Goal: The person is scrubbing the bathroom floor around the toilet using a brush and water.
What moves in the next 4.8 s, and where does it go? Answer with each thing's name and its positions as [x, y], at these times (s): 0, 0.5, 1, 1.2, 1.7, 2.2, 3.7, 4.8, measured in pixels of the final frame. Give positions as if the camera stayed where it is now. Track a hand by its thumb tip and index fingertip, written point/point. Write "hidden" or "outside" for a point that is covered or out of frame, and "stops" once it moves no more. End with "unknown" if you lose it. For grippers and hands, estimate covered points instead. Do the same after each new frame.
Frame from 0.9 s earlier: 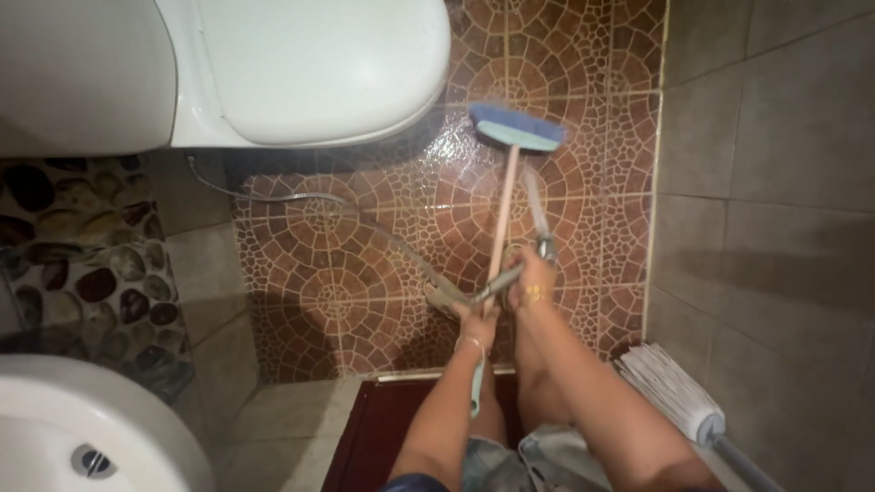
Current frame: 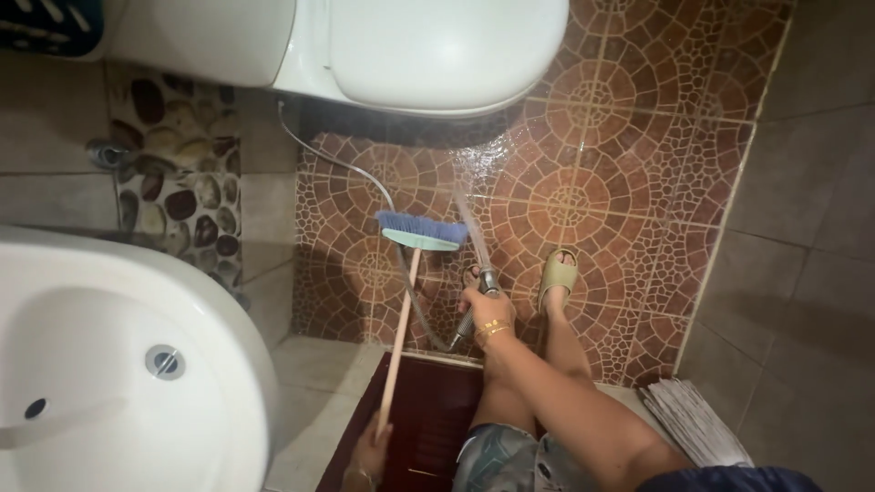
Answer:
long-handled scrub brush with blue bristles: [421, 235] [584, 150] [559, 188] [571, 187] [672, 135] [747, 143] [595, 179] [473, 213]
chrome bidet sprayer with hose: [480, 298] [563, 259] [553, 278] [570, 275] [623, 264] [672, 256] [629, 270] [503, 325]
left hand: [391, 426]/[382, 410] [515, 334]/[506, 324] [493, 368]/[483, 346] [518, 345]/[505, 328] [574, 352]/[559, 340] [635, 267]/[622, 250] [535, 375]/[521, 353] [452, 418]/[442, 400]
right hand: [466, 291]/[470, 283] [554, 243]/[564, 242] [543, 263]/[544, 266] [564, 256]/[561, 261] [616, 243]/[623, 246] [672, 235]/[669, 242] [618, 257]/[627, 254] [490, 309]/[490, 309]

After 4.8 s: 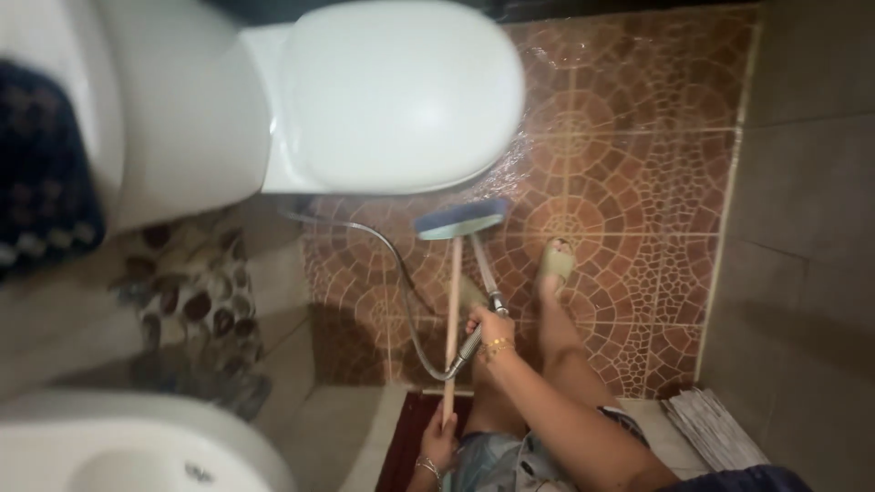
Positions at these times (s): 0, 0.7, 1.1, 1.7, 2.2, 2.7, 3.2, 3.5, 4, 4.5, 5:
long-handled scrub brush with blue bristles: [461, 221] [396, 243] [485, 229] [472, 251] [594, 189] [649, 151] [656, 187] [717, 86] [678, 232] [742, 132] [538, 234]
chrome bidet sprayer with hose: [487, 323] [424, 325] [452, 328] [474, 323] [527, 299] [600, 293] [622, 262] [644, 247] [678, 295] [720, 284] [607, 308]
left hand: [456, 413]/[448, 397] [415, 400]/[407, 388] [467, 374]/[455, 344] [435, 403]/[428, 383] [509, 378]/[503, 352] [585, 299]/[571, 286] [589, 344]/[576, 319] [585, 240]/[590, 239] [586, 375]/[574, 358] [633, 288]/[620, 278] [505, 414]/[493, 397]
right hand: [474, 309]/[474, 309] [412, 319]/[413, 321] [440, 319]/[439, 323] [464, 314]/[464, 317] [517, 284]/[520, 282] [597, 276]/[595, 281] [620, 243]/[618, 246] [641, 230]/[644, 234] [674, 278]/[670, 281] [721, 267]/[730, 271] [595, 299]/[597, 301]

